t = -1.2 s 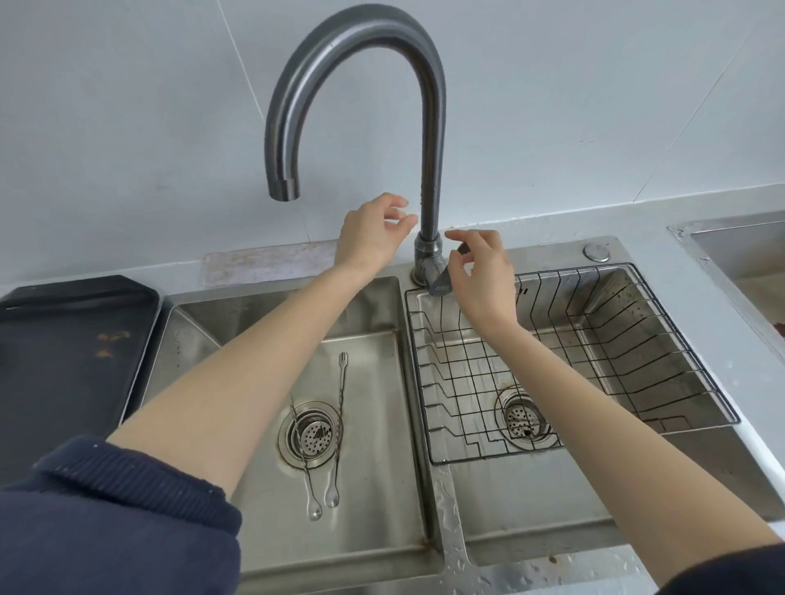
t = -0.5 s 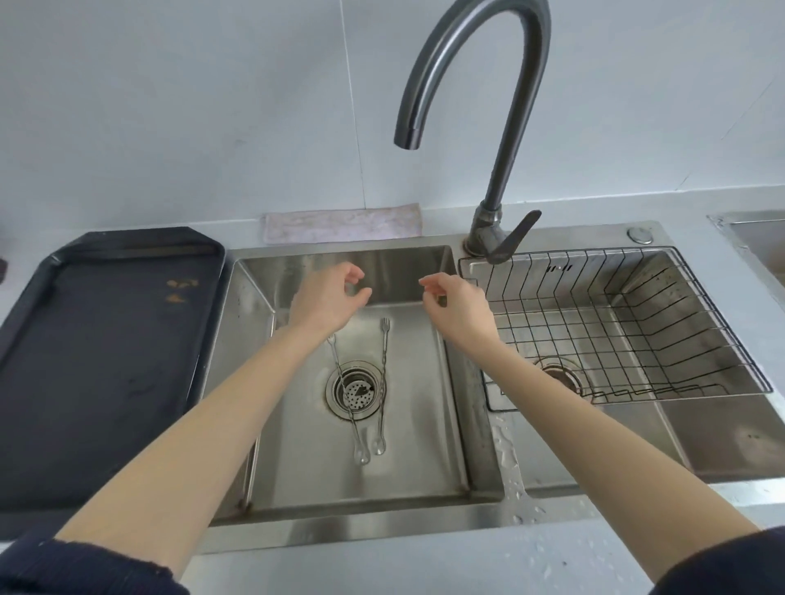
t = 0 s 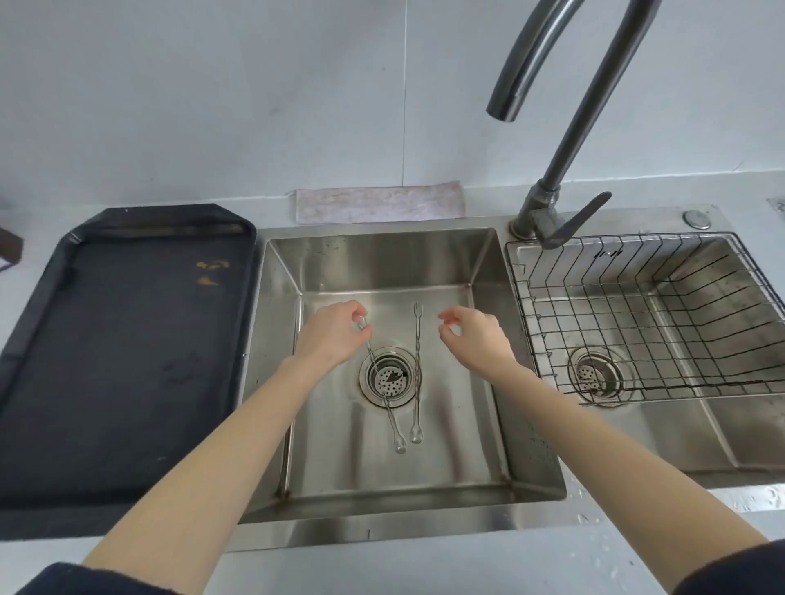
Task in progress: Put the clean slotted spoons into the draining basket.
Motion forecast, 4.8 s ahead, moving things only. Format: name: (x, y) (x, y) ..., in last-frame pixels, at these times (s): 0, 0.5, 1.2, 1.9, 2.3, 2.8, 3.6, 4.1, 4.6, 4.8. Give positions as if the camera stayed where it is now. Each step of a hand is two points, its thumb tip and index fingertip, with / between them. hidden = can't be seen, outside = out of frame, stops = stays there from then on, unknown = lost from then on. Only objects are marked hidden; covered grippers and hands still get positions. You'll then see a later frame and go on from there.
twisted metal bar spoon with fork end: (381, 382) (381, 382) (381, 382) (379, 379) (381, 371) (382, 343) (433, 306) (540, 285) (565, 272) (558, 276)
twisted metal bar spoon with fork end: (417, 373) (417, 373) (417, 373) (419, 368) (417, 365) (424, 327) (520, 279) (677, 256) (709, 284) (686, 287)
left hand: (369, 323)/(364, 311) (360, 352)/(358, 348) (373, 373)/(370, 377) (385, 382)/(382, 394) (382, 375)/(388, 381) (384, 344)/(386, 349) (424, 327)/(435, 324) (526, 312)/(536, 308) (561, 295)/(561, 290) (560, 289)/(556, 284)
right hand: (444, 322)/(440, 312) (427, 349)/(420, 347) (419, 371)/(419, 375) (420, 372)/(426, 374) (422, 372)/(424, 373) (428, 341)/(424, 337) (505, 308)/(502, 306) (673, 285)/(664, 283) (721, 297)/(706, 292) (702, 293)/(688, 291)

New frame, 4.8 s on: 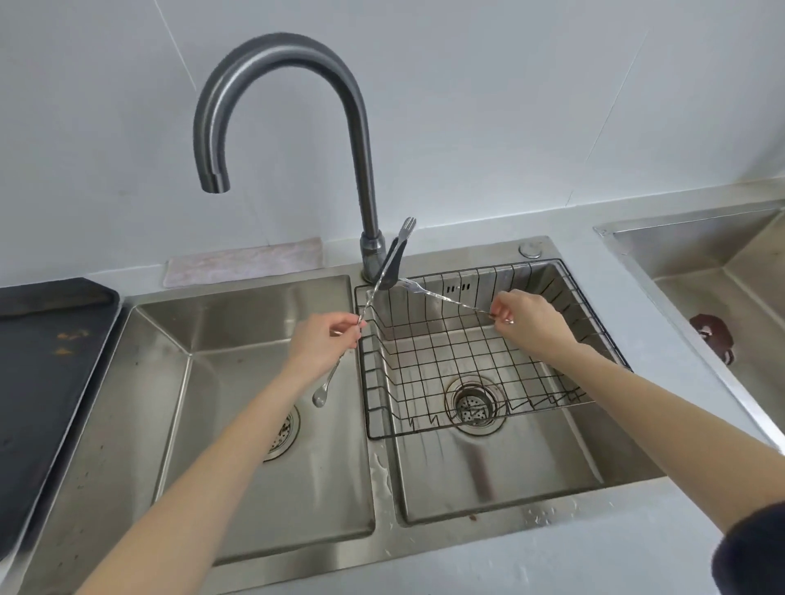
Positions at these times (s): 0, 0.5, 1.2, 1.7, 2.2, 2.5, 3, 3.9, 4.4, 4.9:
twisted metal bar spoon with fork end: (364, 313) (376, 324) (375, 328) (376, 329) (377, 330) (379, 327) (399, 309) (433, 283) (463, 312) (469, 362)
twisted metal bar spoon with fork end: (481, 312) (462, 339) (463, 347) stops
left hand: (360, 324)/(364, 320) (369, 335)/(376, 334) (368, 337)/(372, 333) (370, 339)/(373, 336) (370, 340)/(375, 337) (372, 337)/(377, 334) (397, 318)/(402, 311) (425, 310)/(429, 302) (386, 352)/(379, 322) (385, 365)/(373, 334)
right hand: (499, 316)/(492, 315) (480, 327)/(474, 336) (478, 335)/(472, 339) (479, 338)/(474, 339) (480, 338)/(474, 339) (475, 335)/(470, 336) (403, 305)/(400, 309) (432, 290)/(430, 291) (475, 314)/(470, 315) (484, 357)/(482, 358)

